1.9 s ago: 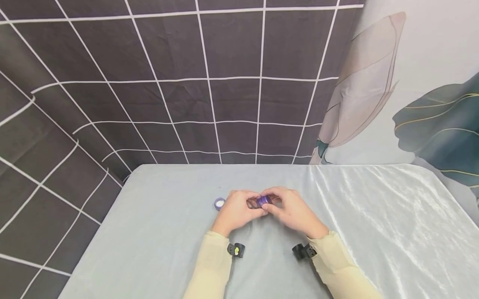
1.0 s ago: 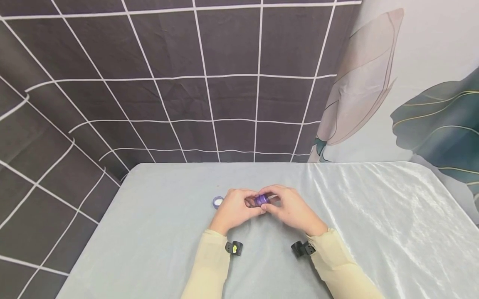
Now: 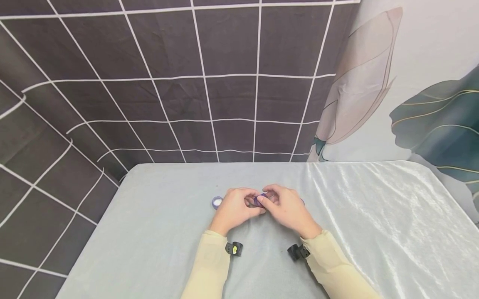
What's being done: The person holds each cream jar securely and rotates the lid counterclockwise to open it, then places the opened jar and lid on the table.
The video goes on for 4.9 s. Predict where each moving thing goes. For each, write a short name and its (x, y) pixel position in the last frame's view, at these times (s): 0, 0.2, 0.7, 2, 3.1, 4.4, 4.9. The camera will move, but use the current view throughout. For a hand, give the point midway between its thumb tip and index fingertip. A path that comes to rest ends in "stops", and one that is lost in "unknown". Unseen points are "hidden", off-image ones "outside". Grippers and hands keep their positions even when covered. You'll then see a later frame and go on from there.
left hand: (267, 205) (267, 205) (267, 205) (264, 199) (260, 198) (257, 202) (256, 202)

